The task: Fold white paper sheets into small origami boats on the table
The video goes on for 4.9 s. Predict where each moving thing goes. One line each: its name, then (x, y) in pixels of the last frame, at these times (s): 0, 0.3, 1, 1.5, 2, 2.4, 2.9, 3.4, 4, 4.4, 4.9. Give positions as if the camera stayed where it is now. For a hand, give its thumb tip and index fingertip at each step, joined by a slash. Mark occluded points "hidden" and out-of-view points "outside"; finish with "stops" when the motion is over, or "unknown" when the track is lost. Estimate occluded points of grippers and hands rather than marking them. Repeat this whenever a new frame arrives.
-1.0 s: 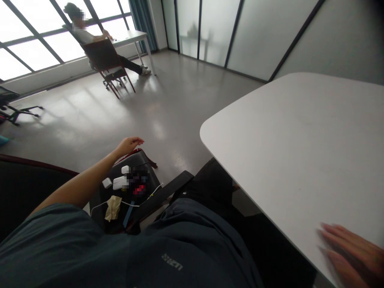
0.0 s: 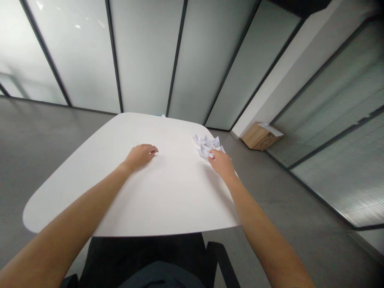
white paper boat: (206, 152) (203, 152) (167, 159) (168, 164) (167, 159) (169, 153) (170, 156) (171, 158) (170, 153) (167, 155) (168, 155)
left hand: (154, 153)/(157, 153) (153, 155)/(157, 156) (159, 150)/(158, 145) (165, 163)/(164, 161) (168, 158)/(163, 153) (167, 157)/(169, 149) (165, 156)/(170, 153) (169, 158)/(175, 151) (171, 159)/(172, 145) (166, 155)/(165, 148) (166, 150)/(169, 150)
right hand: (209, 158)/(208, 153) (211, 157)/(210, 158) (177, 161)/(175, 163) (173, 164)/(171, 156) (171, 160)/(171, 155) (172, 154)/(172, 150) (170, 154)/(170, 150) (172, 152)/(168, 154) (172, 156)/(169, 147) (168, 161)/(167, 149) (176, 154)/(172, 152)

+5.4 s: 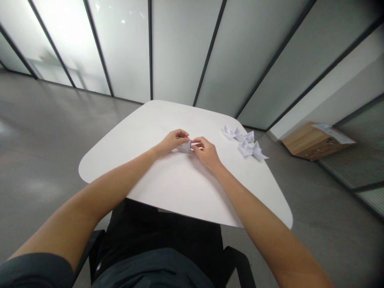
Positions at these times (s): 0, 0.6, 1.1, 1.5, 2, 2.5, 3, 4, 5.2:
white paper boat: (186, 146) (190, 144) (192, 140) (192, 138) (193, 140) (194, 142) (195, 141) (200, 144) (198, 144)
left hand: (190, 140)/(188, 138) (190, 146)/(192, 139) (191, 134)/(190, 136) (188, 133)/(190, 133) (191, 134)/(192, 135) (192, 145)/(194, 137) (194, 146)/(194, 140) (194, 147)/(197, 138) (192, 146)/(194, 133)
right hand: (193, 146)/(191, 143) (192, 144)/(191, 139) (193, 143)/(198, 137) (194, 143)/(197, 135) (195, 141)/(193, 140) (196, 143)/(197, 143) (197, 140)/(201, 135) (207, 134)/(200, 134) (208, 134)/(207, 132)

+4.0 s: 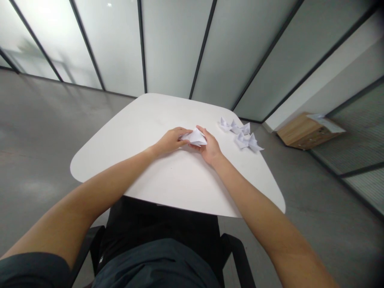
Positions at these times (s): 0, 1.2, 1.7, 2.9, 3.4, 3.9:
left hand: (190, 141)/(193, 132) (188, 140)/(190, 126) (185, 134)/(181, 131) (190, 141)/(191, 141) (191, 136)/(191, 132) (189, 134)/(191, 131)
right hand: (203, 127)/(196, 127) (204, 126)/(203, 125) (203, 127)/(200, 127) (195, 136)/(194, 136) (199, 129)/(200, 129) (202, 127)/(200, 127)

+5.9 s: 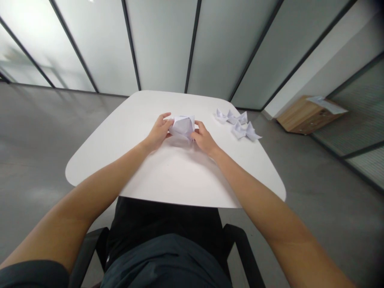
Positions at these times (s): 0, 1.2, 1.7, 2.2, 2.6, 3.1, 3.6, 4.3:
white paper boat: (182, 127) (185, 130) (184, 124) (185, 124) (181, 121) (183, 131) (163, 124) (134, 115)
white paper boat: (238, 131) (238, 131) (238, 131) (238, 131) (238, 131) (238, 131) (239, 127) (190, 125)
left hand: (175, 121)/(172, 116) (175, 121)/(170, 120) (169, 117)/(167, 120) (166, 117)/(165, 121) (152, 114)/(150, 116) (153, 117)/(155, 114) unknown
right hand: (189, 135)/(190, 125) (194, 123)/(192, 122) (200, 124)/(199, 130) (201, 127)/(201, 127) (208, 122)/(208, 125) (209, 125)/(211, 120) (228, 122)/(227, 118) (196, 128)/(196, 128)

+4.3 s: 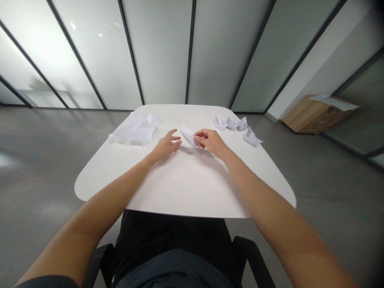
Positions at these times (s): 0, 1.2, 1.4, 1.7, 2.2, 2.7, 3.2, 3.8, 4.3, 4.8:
white paper boat: (189, 136) (180, 133) (182, 136) (183, 147) (182, 150) (182, 146) (182, 141) stops
left hand: (181, 141)/(177, 130) (173, 128)/(181, 131) (174, 130)/(176, 130) (179, 146)/(181, 146) (179, 148)/(179, 145) (181, 144)/(178, 140) (180, 143)/(181, 136) (178, 145)/(184, 139) (182, 147)/(188, 140) (179, 139)/(183, 137)
right hand: (195, 137)/(195, 138) (184, 142)/(185, 139) (189, 142)/(189, 137) (187, 145)/(186, 141) (187, 148)/(180, 147) (185, 145)/(183, 132) (184, 140)/(184, 137) (182, 143)/(184, 136) (182, 146)/(179, 136) (184, 141)/(183, 132)

